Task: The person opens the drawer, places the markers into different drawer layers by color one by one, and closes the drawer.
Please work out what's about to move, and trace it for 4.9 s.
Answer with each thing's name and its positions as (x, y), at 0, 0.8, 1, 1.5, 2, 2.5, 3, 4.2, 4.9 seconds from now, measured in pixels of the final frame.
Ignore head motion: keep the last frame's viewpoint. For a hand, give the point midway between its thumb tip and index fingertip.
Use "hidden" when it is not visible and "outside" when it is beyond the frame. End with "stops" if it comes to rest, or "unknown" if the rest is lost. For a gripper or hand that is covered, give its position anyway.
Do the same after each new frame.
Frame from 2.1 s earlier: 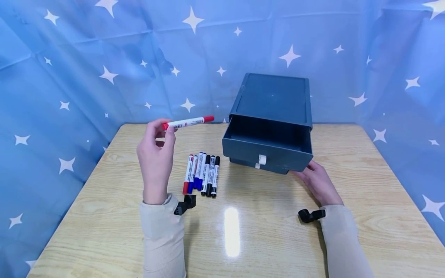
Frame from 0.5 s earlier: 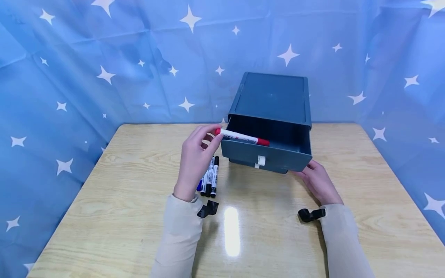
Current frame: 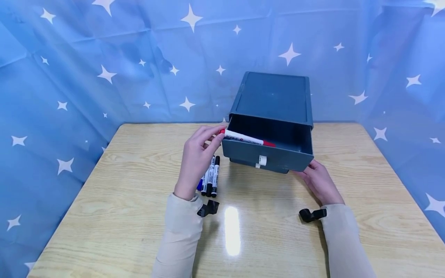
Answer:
white marker with red cap: (248, 139) (250, 141) (255, 144) (266, 140) stops
left hand: (230, 130) (230, 132) (231, 132) (231, 134) (228, 131) (219, 138) (204, 141) (198, 151) (199, 156)

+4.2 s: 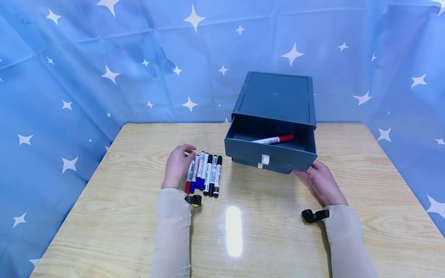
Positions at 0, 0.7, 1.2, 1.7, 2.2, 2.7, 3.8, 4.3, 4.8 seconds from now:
white marker with red cap: (191, 173) (191, 173) (191, 173) (192, 173) (191, 173) (188, 170) (186, 158) (187, 152) (189, 143)
left hand: (200, 151) (201, 155) (202, 156) (203, 159) (203, 158) (200, 156) (192, 144) (190, 142) (187, 137)

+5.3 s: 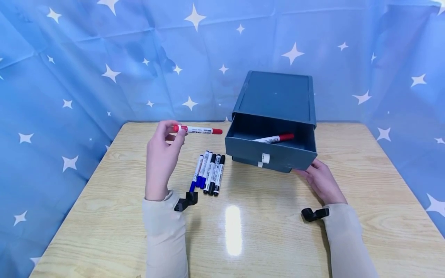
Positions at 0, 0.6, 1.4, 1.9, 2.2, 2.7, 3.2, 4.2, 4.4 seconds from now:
white marker with red cap: (197, 130) (202, 121) (228, 128) (235, 131) (242, 132) (248, 132) (255, 136) (246, 127) (246, 127)
left hand: (187, 128) (186, 122) (215, 125) (223, 126) (230, 129) (232, 127) stops

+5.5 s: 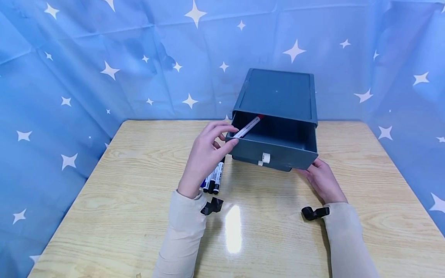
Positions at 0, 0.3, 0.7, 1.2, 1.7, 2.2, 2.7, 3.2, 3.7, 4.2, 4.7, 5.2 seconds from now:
dark teal drawer with white pull tab: (270, 151) (270, 150) (271, 149) (271, 146) (271, 143) (272, 138) (272, 133) (273, 130) stops
left hand: (243, 136) (244, 136) (243, 138) (239, 135) (240, 136) (243, 133) (247, 131) (249, 131) (251, 130) (250, 131) (253, 140) (260, 150)

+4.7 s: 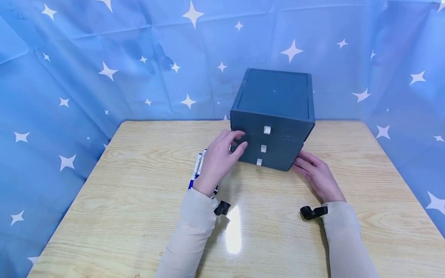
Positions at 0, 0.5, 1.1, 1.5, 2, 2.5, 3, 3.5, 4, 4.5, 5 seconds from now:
dark teal drawer with white pull tab: (266, 147) (266, 147) (266, 147) (266, 147) (267, 148) (267, 152) (267, 156) (266, 161) (264, 170) (264, 170) (263, 176)
left hand: (251, 139) (258, 149) (264, 152) (272, 153) (274, 156) (274, 160) (276, 166) (275, 173) (274, 183) (274, 186) (275, 190)

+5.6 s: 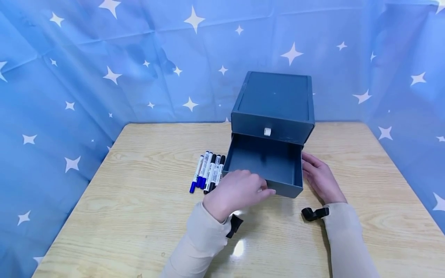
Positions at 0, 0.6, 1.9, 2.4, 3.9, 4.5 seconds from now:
left hand: (274, 196) (274, 201) (266, 192) (235, 170) (207, 153) (207, 155)

